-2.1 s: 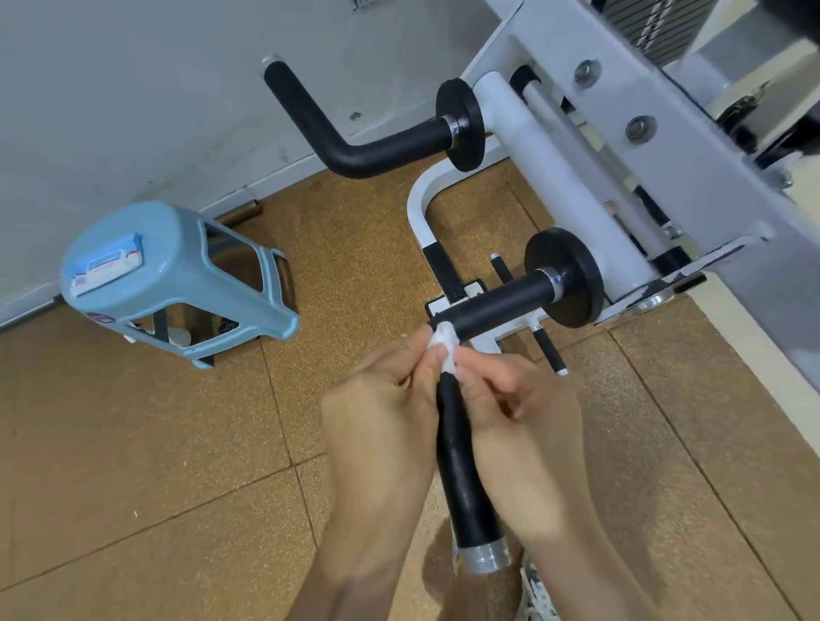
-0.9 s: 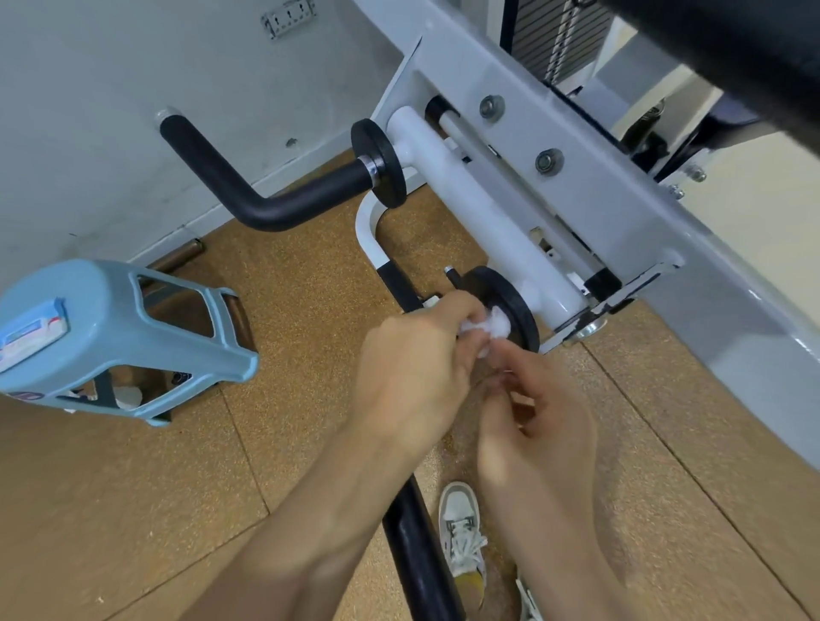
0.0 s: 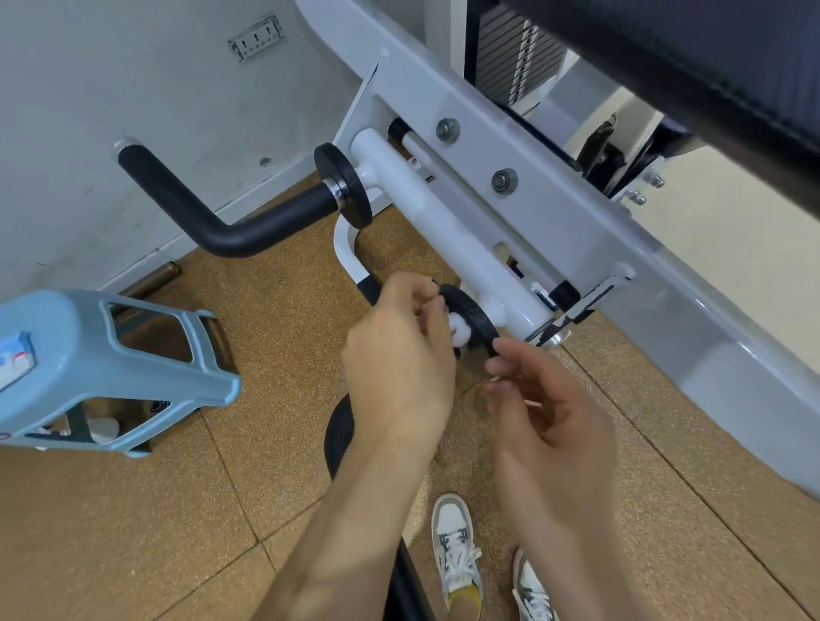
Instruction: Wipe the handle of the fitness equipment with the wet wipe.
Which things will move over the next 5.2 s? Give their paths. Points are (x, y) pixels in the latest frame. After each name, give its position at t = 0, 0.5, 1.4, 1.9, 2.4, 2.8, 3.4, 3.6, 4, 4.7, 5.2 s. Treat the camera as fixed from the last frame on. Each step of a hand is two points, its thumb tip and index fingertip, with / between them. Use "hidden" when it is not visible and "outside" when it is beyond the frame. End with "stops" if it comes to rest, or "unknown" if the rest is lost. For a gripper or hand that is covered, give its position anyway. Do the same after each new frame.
white wet wipe: (459, 329) (455, 331) (447, 334) (440, 321) (449, 346) (436, 369) (421, 394) (439, 384) (410, 404) (381, 433) (400, 532)
left hand: (441, 293)/(441, 286) (502, 337)/(529, 332) (461, 311)/(459, 320) (444, 301)/(407, 351) (445, 375)/(457, 363) (398, 383)/(407, 358) (395, 383)/(406, 365) (390, 382)/(401, 364) (380, 380)/(392, 361) (386, 453)/(376, 400) (368, 511)/(338, 420)
right hand: (496, 382)/(486, 344) (513, 390)/(501, 359) (444, 413)/(448, 338) (451, 407)/(448, 344) (429, 383)/(428, 335) unknown

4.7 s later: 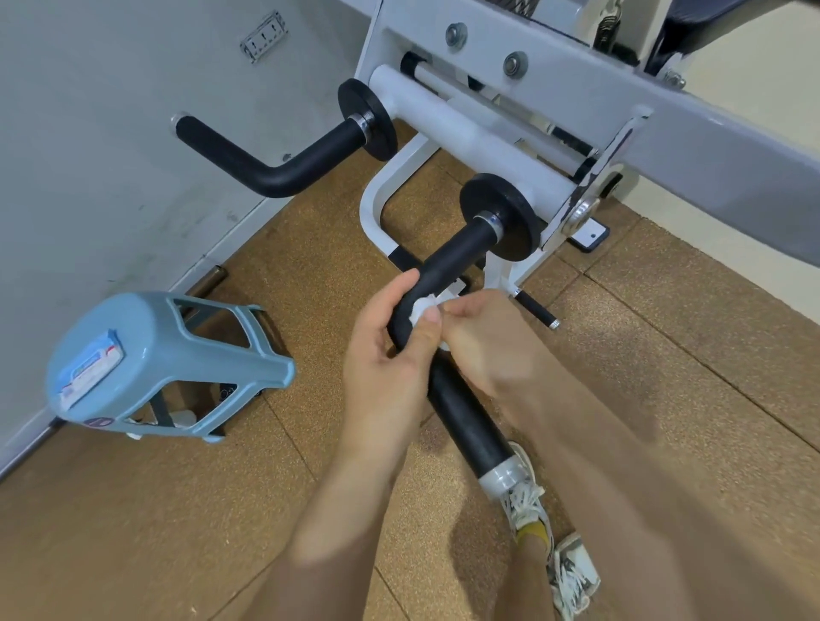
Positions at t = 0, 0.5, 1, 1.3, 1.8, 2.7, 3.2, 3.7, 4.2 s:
white wet wipe: (433, 307) (462, 375) (479, 389) (521, 451) (479, 398) (516, 530) (461, 475) (468, 476) (460, 474)
left hand: (440, 311)/(425, 270) (431, 362)/(394, 293) (438, 364)/(391, 302) (446, 389)/(394, 322) (467, 427)/(419, 351) (526, 555)/(511, 490) (461, 471)/(449, 474) (470, 486)/(468, 460) (466, 479)/(443, 427)
right hand: (429, 324)/(427, 350) (456, 359)/(458, 403) (476, 385)/(462, 411) (514, 428)/(488, 456) (488, 394)/(508, 459) (509, 514)/(467, 540) (502, 484)/(483, 426) (489, 499)/(471, 448) (473, 493)/(446, 408)

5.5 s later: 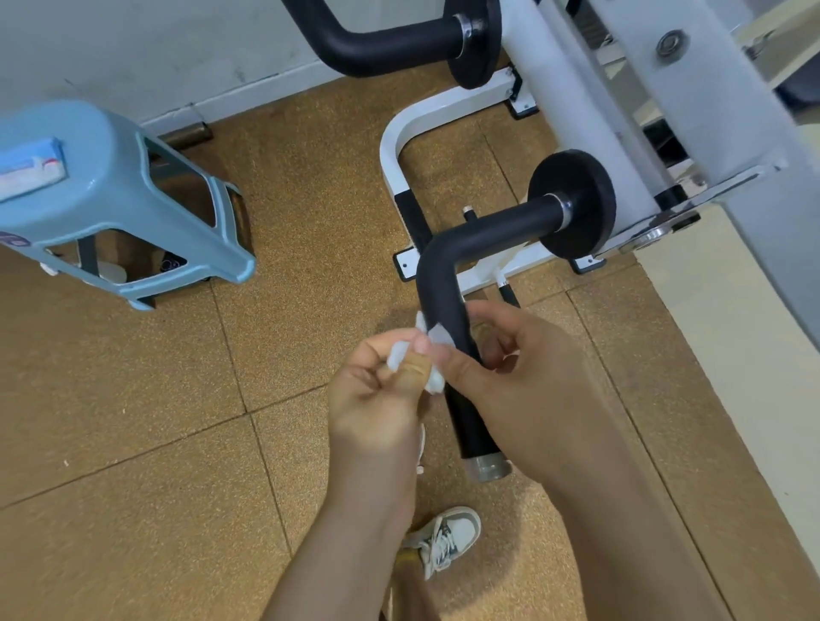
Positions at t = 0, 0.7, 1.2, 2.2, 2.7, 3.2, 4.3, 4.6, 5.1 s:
white wet wipe: (425, 352) (418, 272) (420, 257) (487, 211) (519, 198) (552, 180) (758, 297) hidden hidden
left hand: (426, 337)/(434, 336) (414, 255)/(436, 250) (426, 235)/(450, 254) (509, 201)/(514, 213) (535, 191)/(528, 201) (563, 181)/(558, 166) (739, 250)/(805, 240) unknown
right hand: (428, 341)/(434, 319) (431, 322)/(445, 255) (458, 288)/(473, 222) (560, 246)/(581, 186) (570, 258)/(574, 211) (591, 270)/(584, 239) (741, 314)/(771, 255) unknown

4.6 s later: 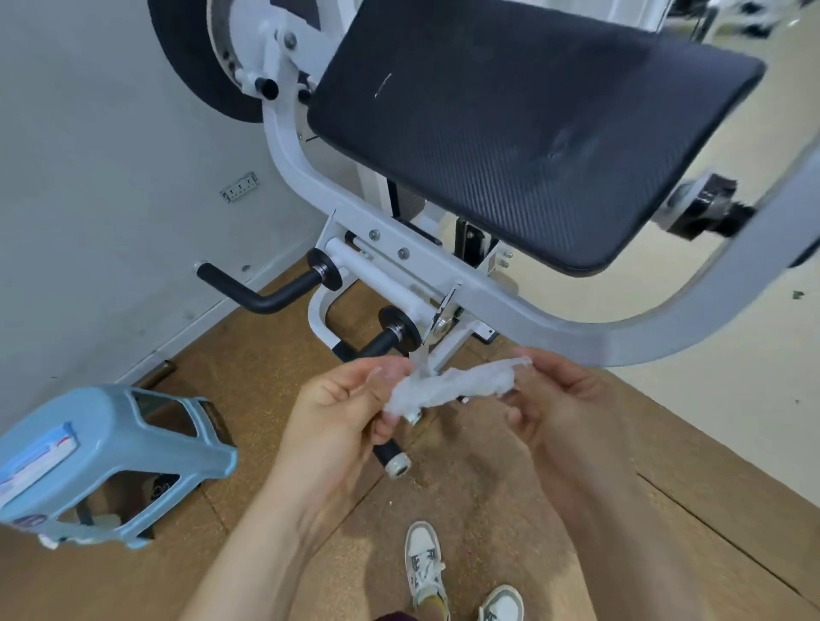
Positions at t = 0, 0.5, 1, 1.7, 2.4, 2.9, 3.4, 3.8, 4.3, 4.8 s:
white wet wipe: (451, 385) outside hidden hidden hidden hidden hidden hidden hidden hidden
left hand: (401, 372)/(420, 373) (616, 577)/(615, 567) unknown
right hand: (512, 367)/(503, 355) outside unknown

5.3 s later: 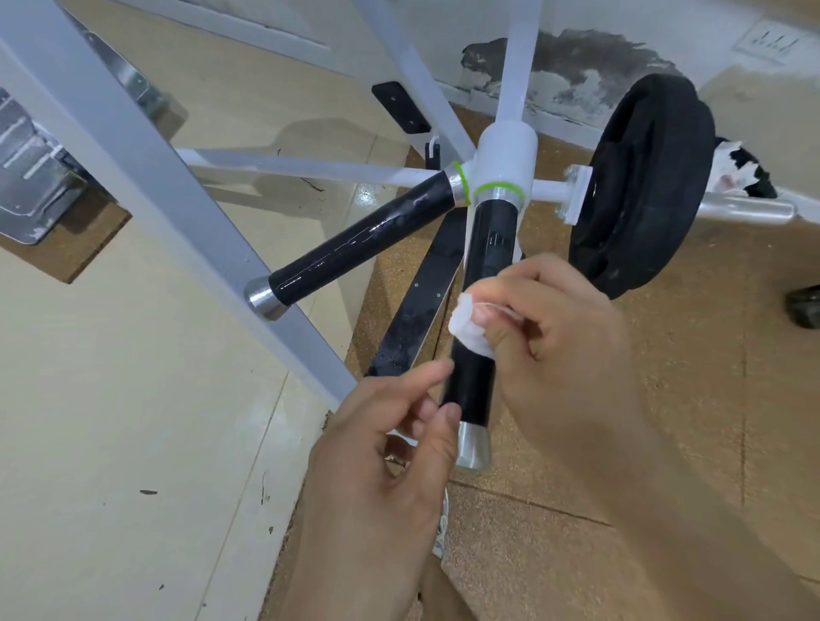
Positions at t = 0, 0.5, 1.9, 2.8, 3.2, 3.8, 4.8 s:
white wet wipe: (471, 324) (481, 303) (493, 258) (499, 188) (447, 201) (480, 219) (477, 225)
left hand: (461, 415)/(469, 361) (477, 410)/(487, 356) (504, 313)/(509, 268) (485, 176)/(486, 155) (488, 180)/(483, 180) (479, 222)/(488, 208) (474, 235)/(488, 219)
right hand: (490, 307)/(464, 302) (491, 301)/(471, 303) (489, 256)/(486, 261) (481, 185)/(487, 175) (516, 226)/(507, 203) (512, 237)/(503, 220) (507, 261)/(508, 203)

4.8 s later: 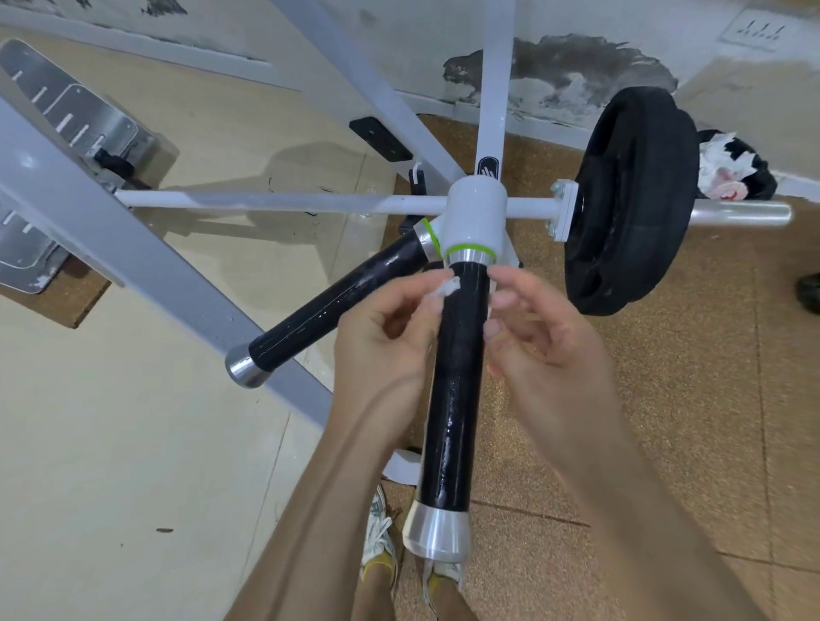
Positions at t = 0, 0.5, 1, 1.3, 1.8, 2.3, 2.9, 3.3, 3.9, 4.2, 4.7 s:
white wet wipe: (447, 288) (435, 336) (435, 340) (429, 369) (417, 372) (429, 404) (418, 451) (403, 490) (534, 533) (493, 515) (489, 437)
left hand: (445, 298)/(458, 281) (434, 338)/(444, 324) (425, 337)/(437, 323) (420, 364)/(433, 352) (430, 396)/(420, 350) (424, 410)/(437, 393) (412, 455)/(426, 446) (410, 489)/(422, 483) (490, 570)/(525, 561) (482, 505)/(488, 476) (469, 462)/(515, 469)
right hand: (480, 325)/(474, 270) (445, 393)/(469, 269) (452, 397)/(469, 297) (458, 405)/(472, 309) (462, 401)/(475, 312) (464, 430)/(470, 350) (471, 487)/(468, 414) (464, 508)/(471, 426) (518, 541)/(535, 499) (492, 536)/(494, 494) (475, 439)/(489, 431)

